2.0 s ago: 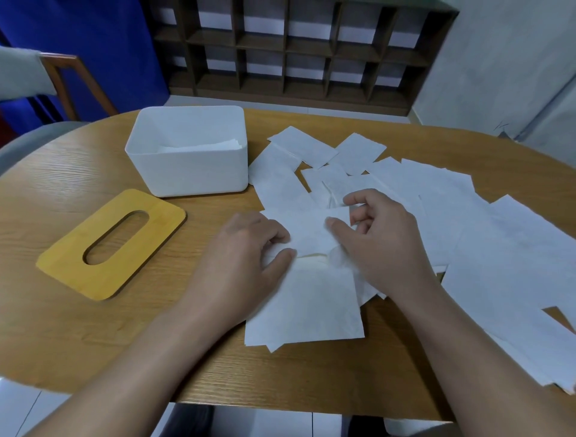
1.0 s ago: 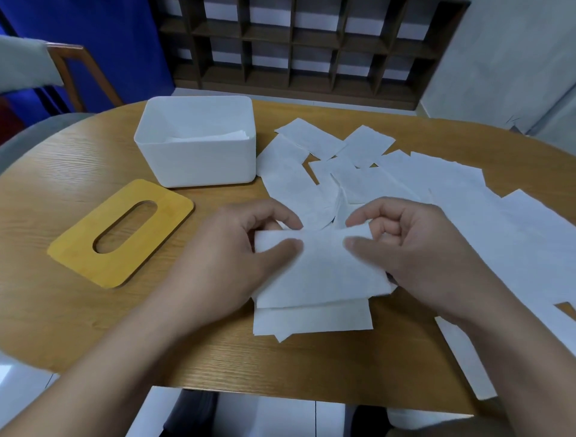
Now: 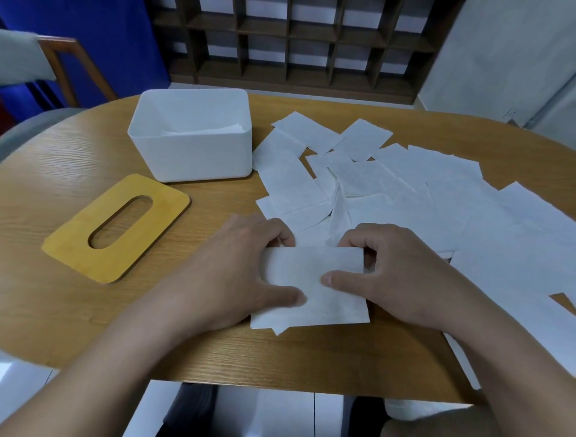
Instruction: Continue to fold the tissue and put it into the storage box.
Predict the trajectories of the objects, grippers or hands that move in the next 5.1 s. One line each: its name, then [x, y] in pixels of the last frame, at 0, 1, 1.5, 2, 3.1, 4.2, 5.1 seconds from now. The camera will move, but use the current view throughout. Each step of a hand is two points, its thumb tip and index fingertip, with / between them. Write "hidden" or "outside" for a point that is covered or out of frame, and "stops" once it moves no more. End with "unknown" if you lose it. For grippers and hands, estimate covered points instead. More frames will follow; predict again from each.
white tissue: [311, 285] [298, 232] [295, 232] [294, 220] [192, 110] [202, 129] [202, 129]
white tissue: [279, 331] [279, 331] [279, 331] [279, 331] [279, 331] [279, 331] [311, 233]
left hand: [311, 300]/[299, 244] [281, 232]/[271, 190] [273, 235]/[269, 194] [266, 211]/[248, 176] [173, 120]/[160, 111] [255, 204]/[271, 197] [289, 213]/[299, 214]
right hand: [323, 273]/[336, 265] [309, 237]/[323, 193] [304, 246]/[314, 224] [327, 227]/[325, 213] [227, 99]/[223, 101] [279, 216]/[279, 217] [352, 208]/[337, 206]

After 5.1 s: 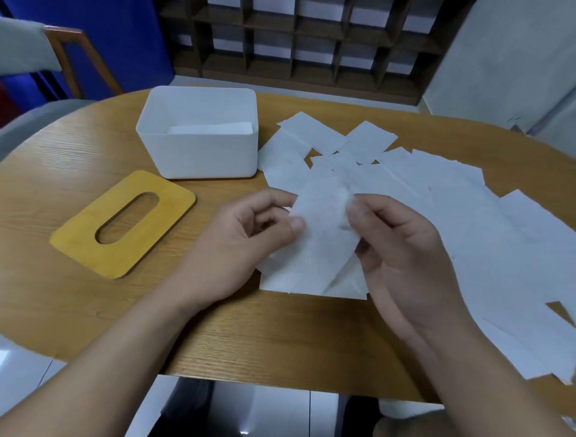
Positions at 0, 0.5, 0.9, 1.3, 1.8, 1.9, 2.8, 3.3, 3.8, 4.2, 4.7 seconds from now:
white tissue: [315, 236] [317, 291] [308, 302] [308, 302] [308, 302] [308, 302] [308, 302] hidden hidden hidden hidden
white tissue: hidden hidden [287, 243] [286, 237] [278, 236] [271, 224] [321, 291] [303, 298] stops
white tissue: hidden [301, 216] [301, 216] [301, 216] [301, 216] [301, 216] [301, 216] [301, 216] [298, 217] [290, 200] [328, 245]
left hand: [295, 216]/[305, 217] [313, 260]/[308, 259] [276, 222]/[260, 231] [282, 242]/[258, 248] [255, 206]/[247, 218] [245, 197]/[240, 198] [289, 248]/[289, 240] [273, 237]/[269, 241] [275, 204]/[264, 198] [263, 183]/[259, 178] [298, 217]/[316, 196]
right hand: [357, 214]/[342, 211] [335, 257]/[338, 247] [333, 271]/[339, 258] [316, 274]/[319, 266] [311, 275]/[311, 259] [312, 275]/[309, 261] [333, 260]/[338, 262] [337, 270]/[339, 262] [308, 274]/[305, 259] [319, 257]/[316, 247] [361, 204]/[344, 186]

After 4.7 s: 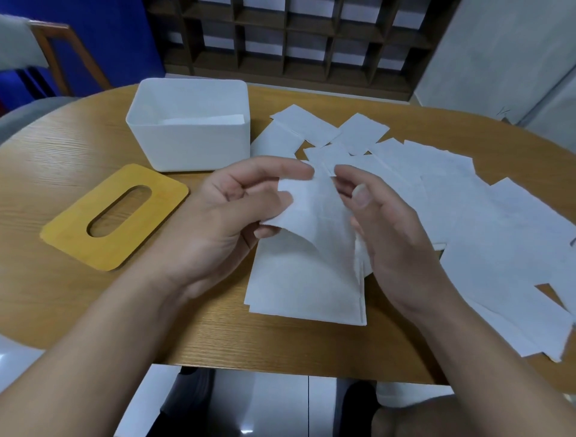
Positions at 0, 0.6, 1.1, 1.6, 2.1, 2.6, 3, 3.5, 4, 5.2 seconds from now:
white tissue: [320, 214] [314, 263] [309, 272] [312, 274] [313, 213] [310, 221] [310, 218] [310, 216] [309, 216] [186, 81]
left hand: [291, 202]/[309, 181] [282, 239]/[286, 222] [310, 284]/[296, 237] [313, 293]/[292, 264] [289, 214]/[279, 208] [285, 218]/[276, 178] [282, 222]/[268, 172] [285, 218]/[271, 178] [279, 224]/[271, 186] [163, 110]/[159, 96]
right hand: [354, 188]/[337, 173] [335, 238]/[336, 235] [316, 271]/[318, 239] [307, 286]/[317, 265] [333, 216]/[332, 195] [337, 217]/[341, 202] [334, 225]/[337, 205] [329, 227]/[331, 209] [328, 227]/[323, 216] [226, 85]/[225, 84]

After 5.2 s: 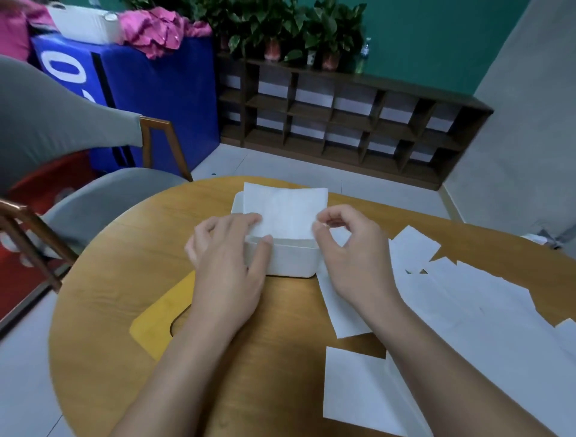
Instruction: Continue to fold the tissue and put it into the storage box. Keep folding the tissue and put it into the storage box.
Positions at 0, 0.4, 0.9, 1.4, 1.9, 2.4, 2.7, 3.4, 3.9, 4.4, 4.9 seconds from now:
white tissue: [284, 213] [281, 222] [282, 232] stops
white tissue: [364, 387] [364, 387] [364, 387] [364, 387] [379, 396] [371, 403] [354, 410] outside outside outside hidden
white tissue: [344, 311] [344, 311] [344, 311] [344, 311] [344, 311] [344, 311] [344, 311] [356, 304] [362, 360] [370, 405] outside
left hand: [264, 236]/[259, 221] [278, 244]/[262, 235] [286, 247]/[281, 236] [350, 324]/[357, 316] [397, 397]/[377, 357] [367, 390]/[363, 361] [341, 373]/[345, 357] [337, 372]/[340, 370] [323, 332]/[334, 325] [324, 344]/[325, 333] [320, 376]/[308, 358]
right hand: [319, 221]/[318, 219] [293, 229]/[306, 237] [309, 238]/[311, 235] [370, 327]/[368, 317] [415, 353]/[407, 347] [402, 391]/[390, 358] [377, 394]/[371, 369] [347, 332]/[348, 324] [374, 365]/[366, 366] [380, 368]/[377, 341] [369, 401]/[370, 353]

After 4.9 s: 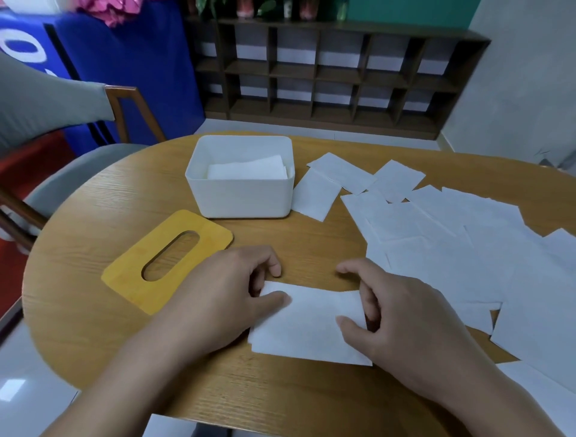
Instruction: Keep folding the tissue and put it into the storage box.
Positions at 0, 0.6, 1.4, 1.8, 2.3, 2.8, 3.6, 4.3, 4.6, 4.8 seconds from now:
white tissue: [316, 194] [316, 194] [301, 260] [325, 292] [314, 329] [312, 329] [317, 262] [318, 272] [319, 273] [313, 267]
left hand: [290, 297]/[277, 282] [299, 278]/[297, 275] [295, 262]/[303, 226] [311, 274]/[318, 268] [307, 321]/[302, 277] [313, 334]/[299, 270] [303, 255]/[286, 251] [302, 274]/[291, 244] [303, 276]/[290, 250] [293, 265]/[282, 249]
right hand: [338, 313]/[337, 269] [314, 229]/[318, 214] [337, 260]/[330, 268] [340, 280]/[349, 237] [338, 308]/[337, 292] [326, 315]/[329, 268] [333, 269]/[341, 253] [329, 275]/[339, 253] [334, 275]/[339, 269] [339, 269]/[345, 259]

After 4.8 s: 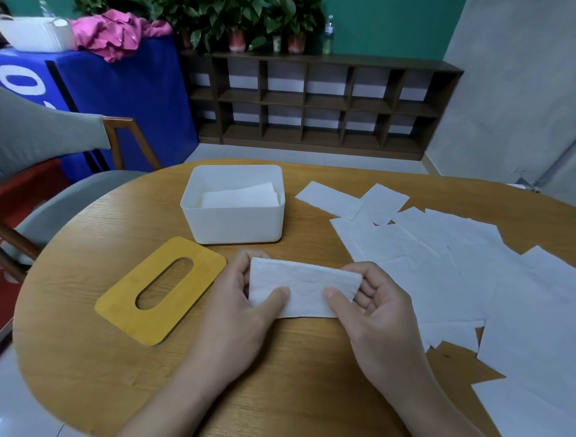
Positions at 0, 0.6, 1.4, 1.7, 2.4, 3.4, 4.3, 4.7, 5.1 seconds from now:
white tissue: [304, 289] [300, 275] [255, 175] [238, 184] [239, 195] [242, 199] stops
left hand: [285, 289]/[273, 274] [269, 279]/[263, 269] [237, 205]/[221, 177] [234, 201]/[212, 182] [242, 204]/[226, 196] [243, 211]/[228, 203] [308, 246]/[300, 223] [345, 288]/[342, 264] [343, 296]/[351, 281]
right hand: [329, 292]/[334, 282] [337, 280]/[352, 266] [293, 191]/[291, 177] [270, 184]/[266, 184] [271, 180]/[260, 185] [258, 207]/[257, 186] [310, 239]/[317, 213] [356, 284]/[365, 256] [364, 299]/[365, 282]

